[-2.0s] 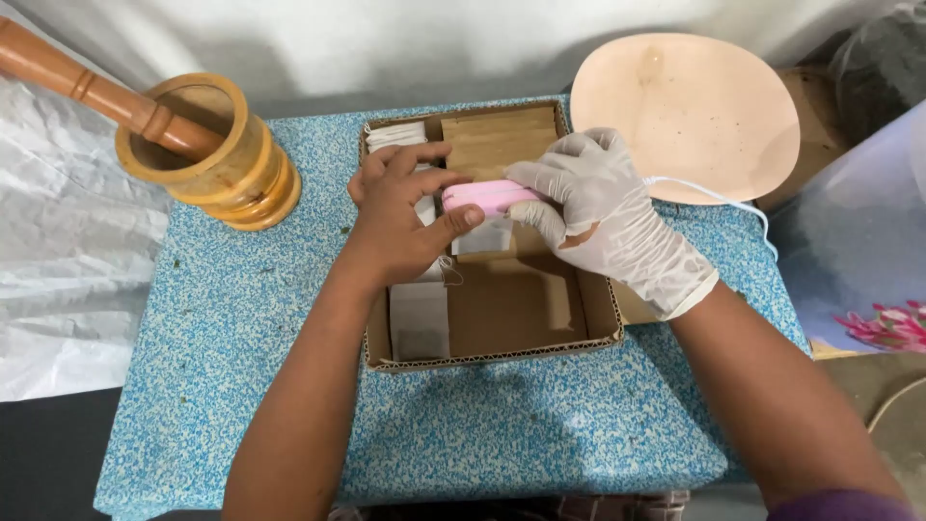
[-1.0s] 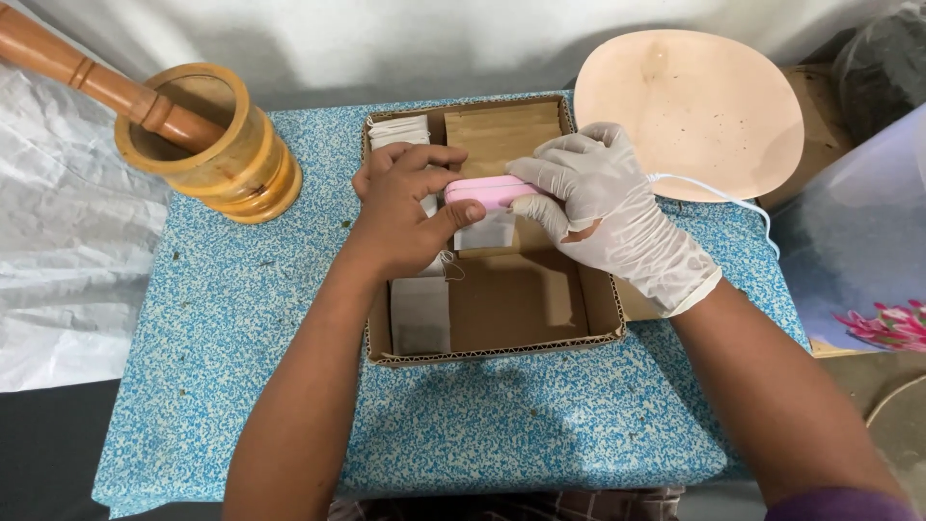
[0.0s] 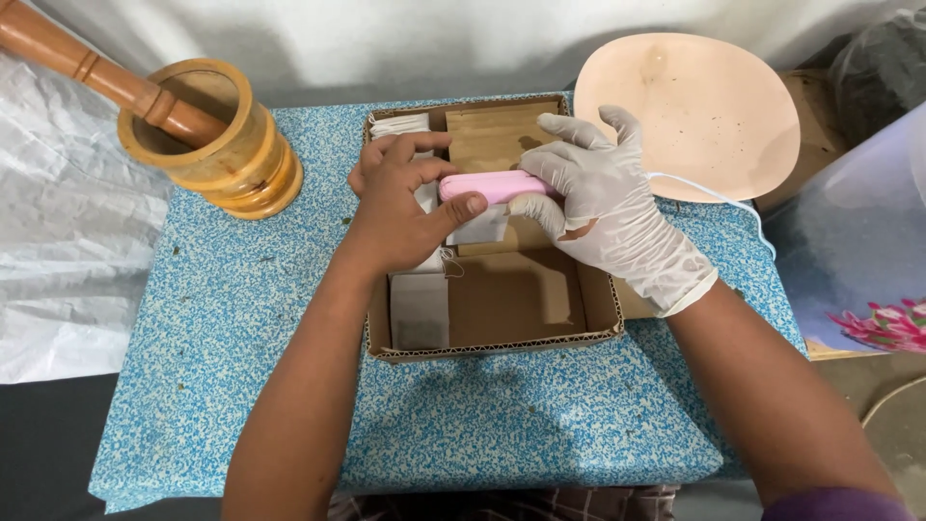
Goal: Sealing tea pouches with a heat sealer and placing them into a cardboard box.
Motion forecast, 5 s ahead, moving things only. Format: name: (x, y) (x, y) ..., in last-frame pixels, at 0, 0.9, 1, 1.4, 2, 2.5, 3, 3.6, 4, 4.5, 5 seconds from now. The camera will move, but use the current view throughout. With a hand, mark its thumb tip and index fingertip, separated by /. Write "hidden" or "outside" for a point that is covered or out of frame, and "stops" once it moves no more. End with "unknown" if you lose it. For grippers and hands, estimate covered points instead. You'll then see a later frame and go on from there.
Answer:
left hand: (484, 203)/(464, 184) (478, 193)/(466, 197) (478, 193)/(466, 196) (475, 190)/(463, 194) (474, 183)/(458, 185) (470, 182)/(458, 180) (470, 184)/(459, 176) stops
right hand: (508, 198)/(527, 173) (509, 202)/(494, 139) (508, 204)/(493, 138) (507, 194)/(493, 142) (507, 188)/(503, 144) (513, 185)/(509, 143) (515, 182)/(515, 143) (519, 182)/(516, 146) (518, 184)/(515, 149) (522, 184)/(519, 151) (523, 178)/(521, 148)

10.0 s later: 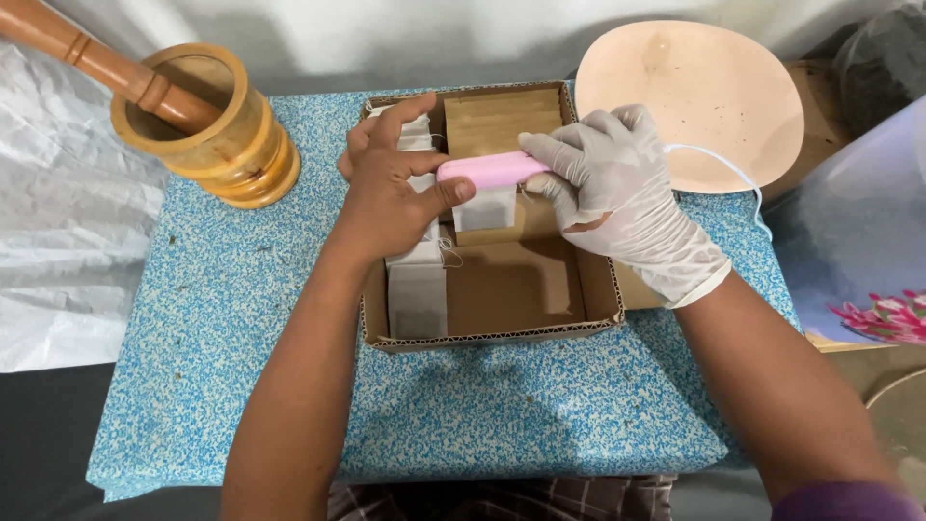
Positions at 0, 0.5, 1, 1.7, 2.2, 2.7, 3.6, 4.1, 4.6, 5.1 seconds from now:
pink heat sealer: (517, 166) (522, 170) (536, 165) (725, 239) (731, 292) (717, 276) (765, 299) stops
white tea bag: (485, 207) (489, 211) (510, 221) stops
brown paper pouch: (635, 289) (635, 289) (635, 289) (635, 289) (635, 289) (635, 289) (680, 249) (553, 115) (471, 203) (464, 172)
left hand: (477, 186)/(469, 168) (479, 192)/(475, 169) (486, 190)/(476, 128) (650, 192)/(678, 189) (731, 234)/(743, 239) (656, 252)/(673, 236) (727, 205)/(731, 196) (498, 133)/(496, 77) (435, 185)/(432, 148) (443, 196)/(440, 117)
right hand: (532, 169)/(522, 140) (535, 179)/(527, 147) (550, 183)/(541, 132) (728, 257)/(765, 195) (745, 305)/(782, 263) (726, 290)/(756, 254) (700, 259)/(723, 204) (589, 166)/(605, 114) (498, 184)/(487, 115) (489, 169)/(502, 144)

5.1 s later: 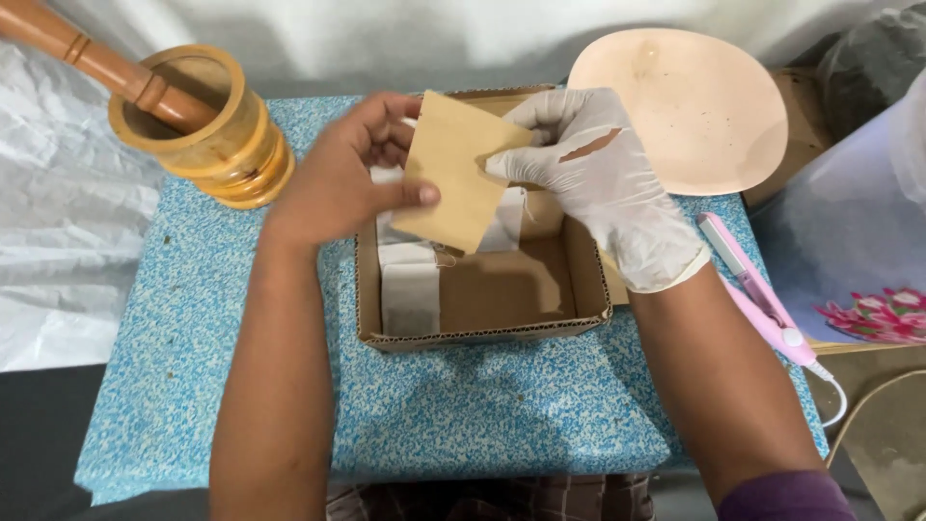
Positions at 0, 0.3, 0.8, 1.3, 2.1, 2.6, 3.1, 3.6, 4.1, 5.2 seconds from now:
brown paper pouch: (457, 171) (444, 173) (462, 194) (431, 127) (446, 186) (452, 182) (453, 183) (465, 183) (453, 175) (460, 188)
left hand: (437, 195)/(434, 117) (477, 243)/(405, 59) (473, 190)/(471, 82) (421, 156)/(394, 100) (476, 264)/(454, 124) (486, 248)/(455, 112) (486, 242)/(445, 116) (502, 247)/(452, 105) (490, 217)/(444, 106) (481, 220)/(459, 148)
right hand: (482, 168)/(495, 144) (458, 172)/(473, 158) (488, 178)/(485, 108) (495, 133)/(495, 72) (479, 174)/(456, 153) (483, 172)/(469, 156) (484, 170)/(472, 156) (481, 169)/(474, 158) (471, 158)/(468, 129) (466, 170)/(473, 131)

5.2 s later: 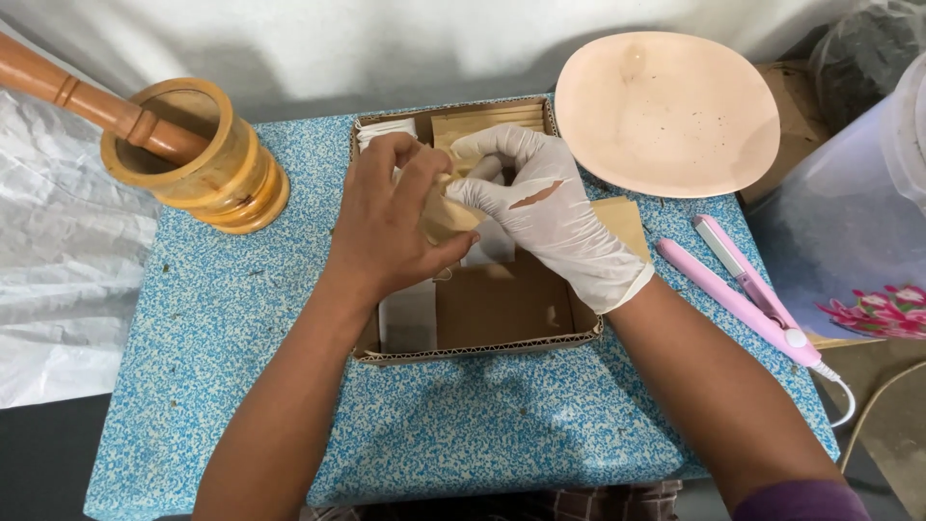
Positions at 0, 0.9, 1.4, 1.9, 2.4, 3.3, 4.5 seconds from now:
brown paper pouch: (449, 207) (444, 209) (441, 212) (440, 210) (434, 200) (436, 184) (438, 176)
left hand: (472, 237)/(445, 169) (466, 239)/(447, 165) (457, 238)/(436, 179) (456, 238)/(444, 174) (460, 246)/(441, 142) (466, 245)/(413, 118) (449, 248)/(414, 132)
right hand: (454, 189)/(458, 150) (460, 183)/(459, 132) (447, 200)/(447, 127) (454, 208)/(454, 111) (449, 211)/(449, 106) (457, 181)/(464, 93) (462, 174)/(474, 80)

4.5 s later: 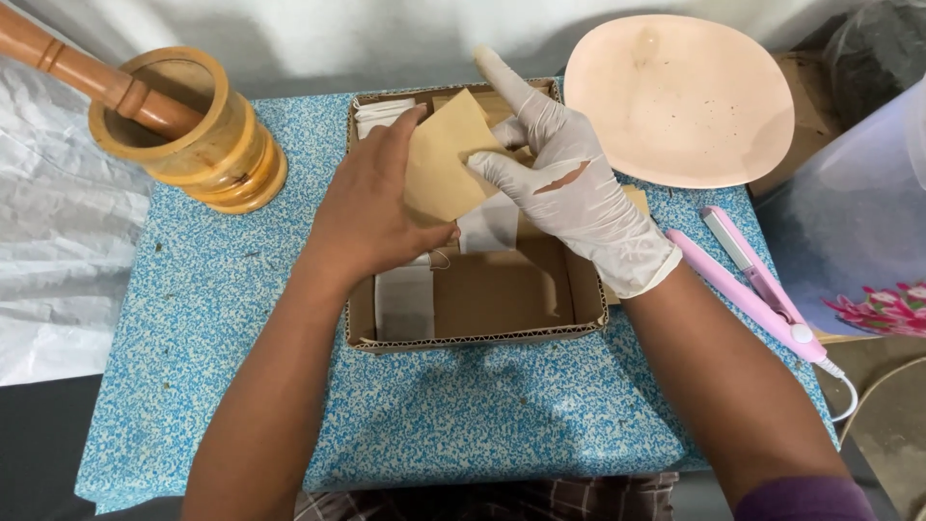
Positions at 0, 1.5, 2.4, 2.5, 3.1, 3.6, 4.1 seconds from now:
left hand: (454, 234)/(422, 112) (449, 216)/(412, 116) (455, 222)/(416, 116) (456, 230)/(419, 119) (464, 232)/(424, 125) (458, 221)/(412, 103) (463, 230)/(415, 97)
right hand: (471, 157)/(487, 57) (488, 149)/(466, 70) (475, 161)/(485, 52) (479, 164)/(482, 48) (474, 171)/(460, 56) (463, 185)/(460, 72) (467, 177)/(475, 68)

